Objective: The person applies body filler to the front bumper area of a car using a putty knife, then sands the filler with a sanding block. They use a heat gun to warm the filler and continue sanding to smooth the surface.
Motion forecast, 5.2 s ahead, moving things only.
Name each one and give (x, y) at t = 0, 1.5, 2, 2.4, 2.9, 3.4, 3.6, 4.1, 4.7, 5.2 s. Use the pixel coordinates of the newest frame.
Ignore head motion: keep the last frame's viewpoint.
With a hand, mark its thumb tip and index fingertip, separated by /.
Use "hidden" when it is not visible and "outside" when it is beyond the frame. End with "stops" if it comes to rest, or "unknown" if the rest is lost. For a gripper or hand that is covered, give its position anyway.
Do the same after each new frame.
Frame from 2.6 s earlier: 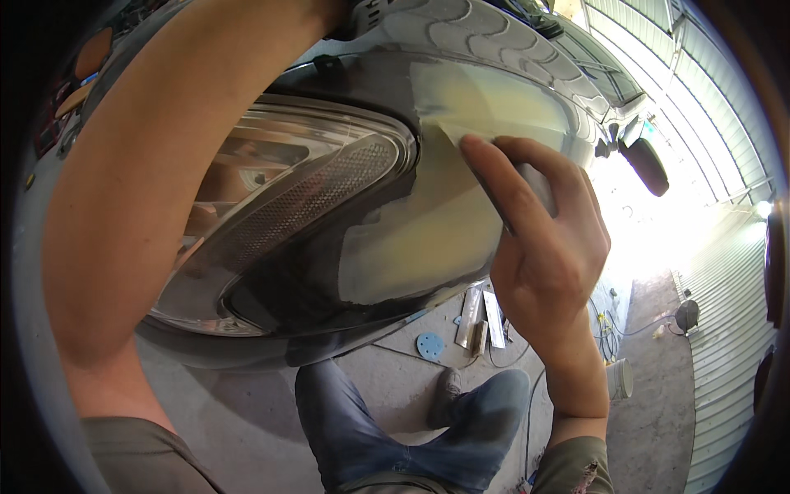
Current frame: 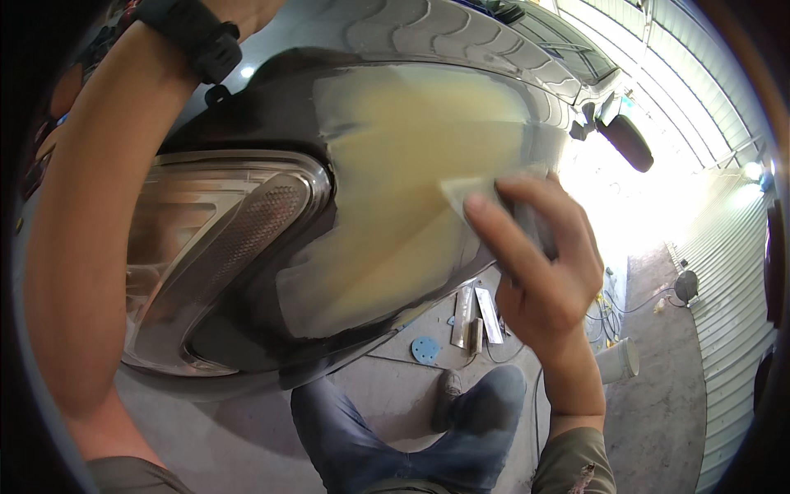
metal putty spreader: (494, 210) (451, 249) (508, 160) (489, 244) (493, 160) (475, 255) (556, 200) (527, 20) (522, 167) (502, 256)
right hand: (501, 239)/(469, 202) (446, 275)/(420, 249) (522, 179)/(493, 147) (477, 261)/(458, 245) (501, 173)/(468, 141) (474, 273)/(447, 259) (559, 214)/(551, 182) (553, 60)/outside (534, 210)/(523, 157) (486, 292)/(472, 259)

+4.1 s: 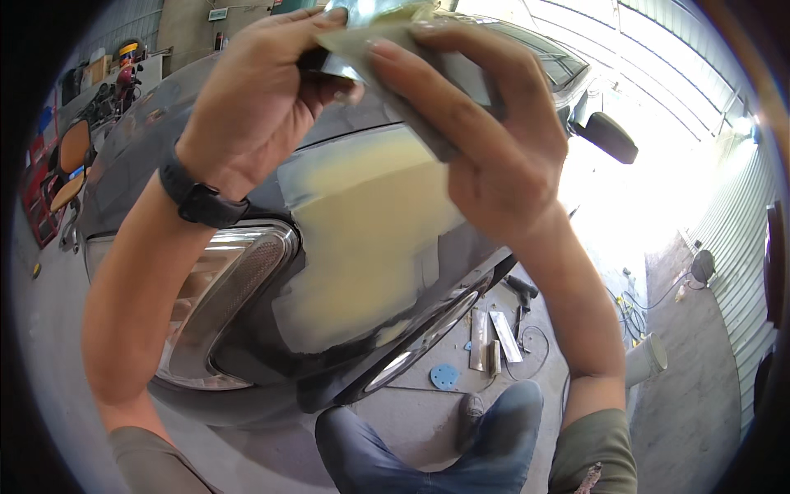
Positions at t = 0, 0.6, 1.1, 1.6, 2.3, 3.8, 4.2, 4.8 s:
metal putty spreader: (407, 80) (475, 191) (458, 273) (392, 235) (385, 183) (447, 393) (458, 399) (533, 360)
dark metal plate with filler: (358, 37) (290, 35) hidden hidden hidden hidden hidden (508, 348)
left hand: (312, 17)/(356, 23) outside outside outside outside unknown
right hand: (449, 100)/(386, 64) (496, 228)/(471, 183) (452, 306)/(429, 280) (395, 280)/(352, 254) (382, 253)/(342, 232) (456, 394)/(439, 384) (463, 397)/(442, 382) (532, 353)/(528, 331)

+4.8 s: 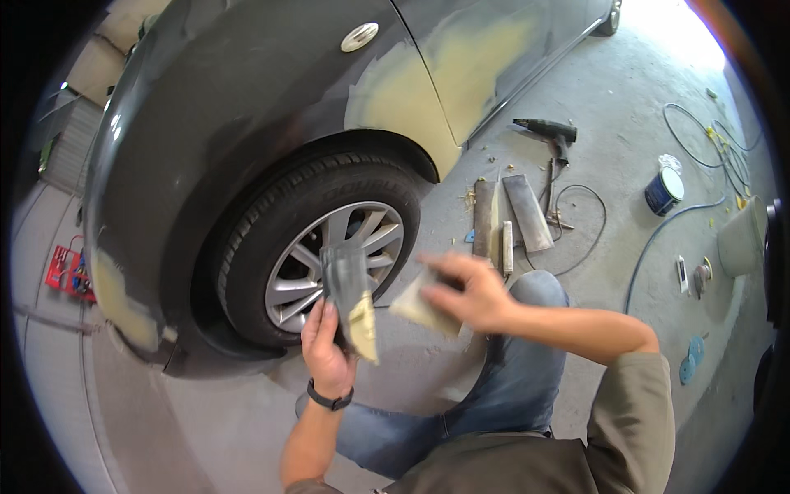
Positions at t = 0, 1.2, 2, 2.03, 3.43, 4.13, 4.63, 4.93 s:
metal putty spreader: (427, 303) (577, 343) (588, 347) (597, 342) (507, 249) (476, 248) (458, 247) (455, 246)
dark metal plate with filler: (351, 296) (547, 326) (550, 285) (547, 285) (526, 264) (496, 268) (478, 257) (475, 251)
left hand: (323, 304)/(338, 290) (525, 318)/(543, 305) (534, 293)/(551, 281) (541, 295)/(557, 287) (510, 259)/(514, 266) (483, 260)/(486, 265) (468, 254)/(469, 258) (463, 252)/(458, 256)
right hand: (425, 291)/(416, 251) (571, 378)/(554, 364) (602, 353)/(601, 353) (605, 353)/(607, 350) (572, 364)/(564, 369) (612, 343)/(611, 350) (573, 182)/(578, 185) (556, 155)/(569, 156)

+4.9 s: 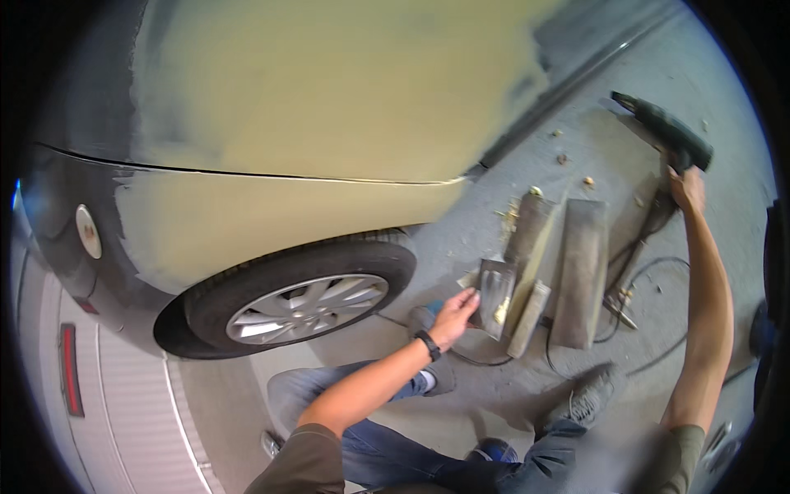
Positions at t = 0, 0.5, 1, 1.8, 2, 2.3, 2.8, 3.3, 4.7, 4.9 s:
dark metal plate with filler: (495, 298) (496, 292) (504, 282) (498, 280) (495, 284) (491, 295) (477, 326) stops
heat gun: (670, 133) (706, 154) hidden hidden hidden hidden hidden hidden outside outside
left hand: (476, 296)/(479, 290) (479, 288)/(486, 285) (489, 270)/(496, 268) (491, 279)/(488, 269) (488, 282)/(481, 270) (489, 279)/(485, 265) outside outside outside outside
right hand: (671, 166)/(689, 172) (709, 185)/(717, 204) unknown

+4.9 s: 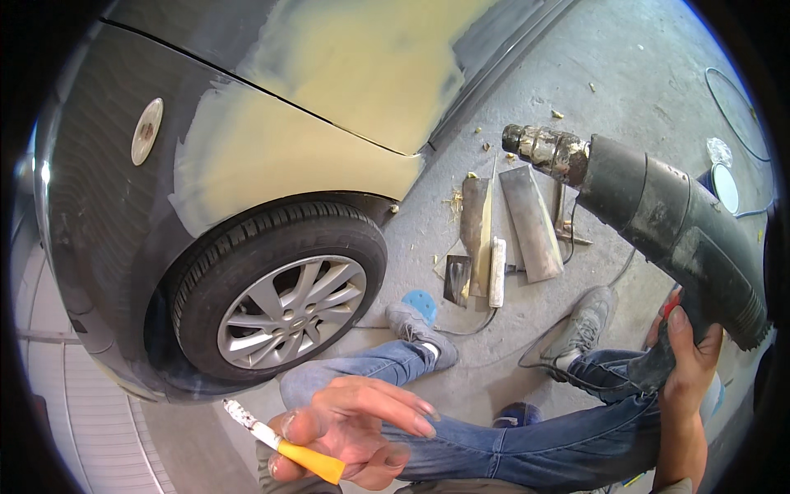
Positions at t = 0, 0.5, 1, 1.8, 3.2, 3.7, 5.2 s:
heat gun: (660, 220) (656, 217) (653, 216) (649, 216) (651, 218) (647, 213) (626, 140)
cigarette in yellow holder: (283, 445) (262, 453) (255, 452) (289, 452) (317, 462) hidden hidden
left hand: (394, 448)/(238, 453) (392, 450)/(245, 446) (391, 448)/(247, 444) (414, 448)/(304, 468) (412, 483)/(332, 478) (438, 490)/outside outside
right hand: (673, 312)/(680, 288) (672, 308)/(676, 289) (667, 306)/(671, 290) (666, 311)/(671, 293) (669, 309)/(675, 292) (670, 298)/(673, 284) (622, 188)/(634, 196)

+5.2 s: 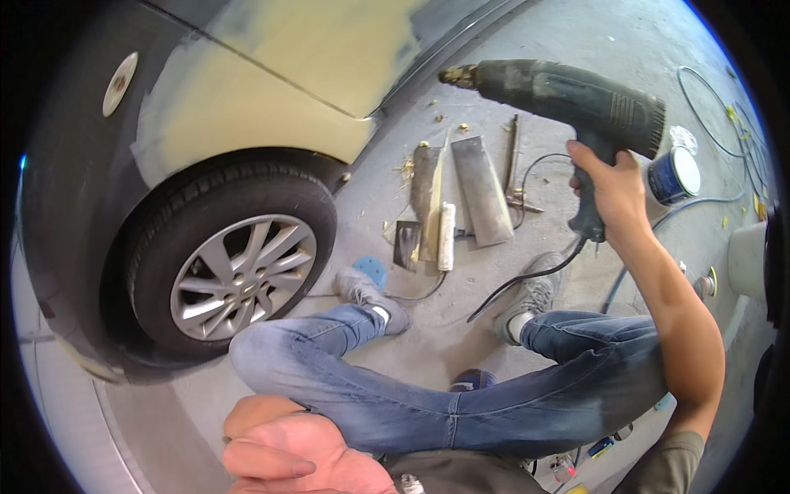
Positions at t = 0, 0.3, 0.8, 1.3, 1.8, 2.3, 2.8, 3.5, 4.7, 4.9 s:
heat gun: (574, 101) (554, 91) (542, 67) (598, 90) (602, 89) (587, 84) (594, 81) (573, 98) (548, 80) (551, 82)
cigarette in yellow holder: hidden outside outside (266, 353) (404, 345) hidden hidden hidden hidden hidden
left hand: outside outside outside (275, 362)/(257, 356) (393, 345)/(396, 346) (351, 344)/(352, 344) (298, 306)/(296, 299) (275, 225)/(280, 212) (268, 64)/(284, 19) (291, 76)/(309, 33)
right hand: (568, 144)/(582, 156) (557, 136)/(571, 144) (552, 113)/(564, 118) (608, 127)/(615, 133) (616, 129)/(620, 130) (597, 127)/(604, 132) (575, 122)/(584, 127) (565, 141)/(579, 152) (542, 125)/(552, 135) (541, 126)/(553, 138)

